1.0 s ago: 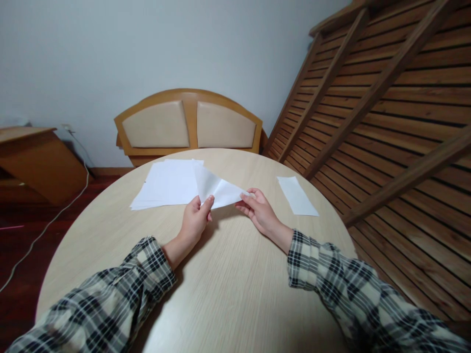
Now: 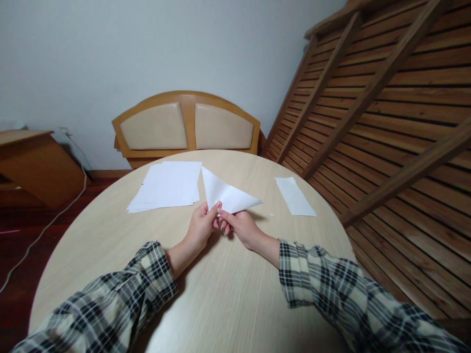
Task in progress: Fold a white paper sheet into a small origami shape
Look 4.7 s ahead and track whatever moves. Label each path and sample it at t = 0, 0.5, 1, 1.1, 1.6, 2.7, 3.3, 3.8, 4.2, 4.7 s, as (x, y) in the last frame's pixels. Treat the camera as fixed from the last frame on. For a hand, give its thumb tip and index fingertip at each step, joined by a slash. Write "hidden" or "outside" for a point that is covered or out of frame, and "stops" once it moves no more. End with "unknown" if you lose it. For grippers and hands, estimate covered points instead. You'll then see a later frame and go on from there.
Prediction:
folded white paper: (227, 195) (226, 195) (225, 194) (226, 194) (224, 201) (223, 202) (222, 201) (220, 201) stops
right hand: (219, 210)/(219, 224) (221, 208)/(223, 220) (227, 203)/(229, 206) (227, 203)/(229, 207) (226, 208)/(230, 215) (226, 204)/(231, 215) (227, 203)/(234, 215) (229, 203)/(233, 212) (232, 200)/(235, 211) (235, 197)/(236, 208)

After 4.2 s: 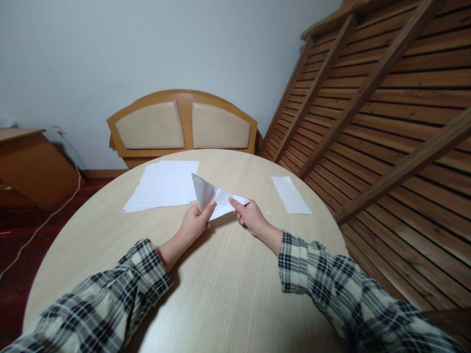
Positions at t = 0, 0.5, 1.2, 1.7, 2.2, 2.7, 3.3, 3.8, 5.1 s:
right hand: (229, 198)/(232, 210) (232, 195)/(233, 206) (237, 192)/(238, 206) (240, 190)/(242, 203) (243, 188)/(245, 203) (227, 200)/(226, 215) (220, 207)/(227, 223) (226, 200)/(230, 218) (239, 191)/(238, 211)

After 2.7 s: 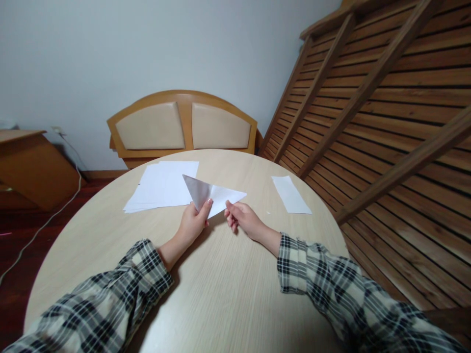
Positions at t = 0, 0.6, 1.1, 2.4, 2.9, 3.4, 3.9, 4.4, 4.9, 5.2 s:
folded white paper: (211, 196) (218, 199) (215, 198) (213, 197) (212, 197) (211, 197) (216, 198) (217, 198) (220, 201) (221, 200)
left hand: (212, 202)/(209, 215) (218, 205)/(213, 218) (216, 204)/(212, 215) (214, 203)/(211, 214) (214, 202)/(210, 213) (214, 203)/(211, 215) (217, 205)/(214, 216) (217, 205)/(214, 217) (220, 206)/(217, 218) (221, 207)/(219, 219)
right hand: (227, 200)/(226, 215) (220, 207)/(227, 223) (226, 200)/(230, 219) (239, 192)/(238, 211) (241, 189)/(243, 206) (241, 190)/(240, 208) (226, 202)/(233, 218) (222, 208)/(230, 222) (217, 216)/(225, 228) (217, 217)/(221, 228)

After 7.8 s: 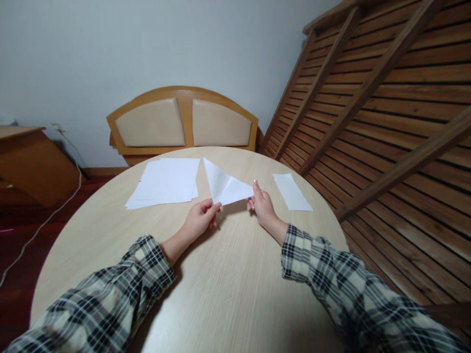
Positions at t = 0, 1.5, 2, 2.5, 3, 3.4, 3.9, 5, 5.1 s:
folded white paper: (225, 186) (233, 190) (234, 193) (228, 199) (227, 201) (226, 205) (222, 201) (224, 192) (223, 194)
left hand: (222, 204)/(220, 213) (227, 209)/(222, 225) (230, 214)/(224, 229) (230, 214)/(227, 230) (231, 216)/(226, 229) (230, 214)/(225, 224) (227, 210)/(224, 219) (224, 206)/(219, 216) (224, 207)/(221, 215)
right hand: (255, 180)/(253, 202) (231, 199)/(234, 218) (233, 197)/(234, 193) (229, 200)/(229, 198) (228, 199)/(229, 198) (227, 200)/(228, 198) (233, 195)/(230, 198) (243, 187)/(237, 196) (243, 187)/(238, 198)

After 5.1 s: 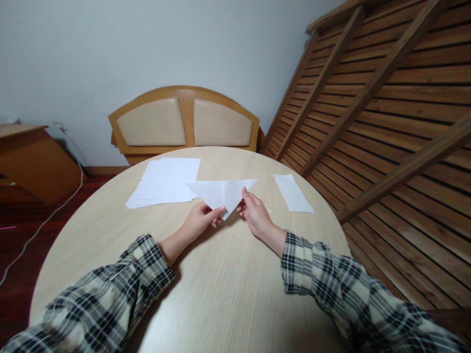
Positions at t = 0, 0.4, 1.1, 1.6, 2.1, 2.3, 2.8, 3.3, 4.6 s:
folded white paper: (223, 194) (218, 194) (221, 200) (223, 205) (223, 205) (222, 205) (224, 208) (226, 205) (216, 203)
left hand: (225, 207)/(221, 216) (221, 205)/(221, 202) (215, 204)/(218, 195) (217, 210)/(223, 200) (217, 209)/(223, 200) (217, 209)/(223, 199) (217, 211)/(223, 203) (216, 207)/(221, 195) (216, 209)/(217, 193)
right hand: (243, 187)/(238, 199) (239, 193)/(239, 195) (236, 196)/(227, 195) (230, 207)/(230, 204) (229, 206)/(229, 205) (230, 206)/(228, 206) (230, 201)/(228, 206) (231, 202)/(227, 202) (224, 207)/(219, 194)

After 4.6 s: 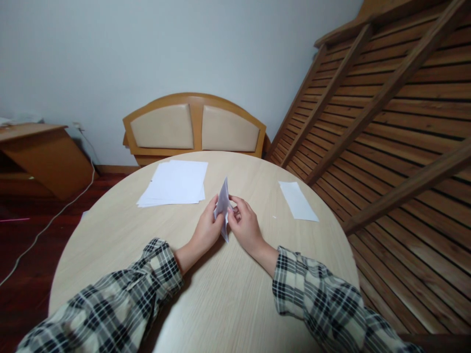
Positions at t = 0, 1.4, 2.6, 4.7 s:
folded white paper: (223, 206) (234, 201) (232, 229) (236, 218)
left hand: (223, 212)/(224, 196) (226, 199)/(229, 187) (220, 201)/(225, 208) (227, 206)/(228, 210)
right hand: (230, 210)/(226, 197) (248, 206)/(242, 186) (238, 217)/(226, 214) (229, 224)/(221, 212)

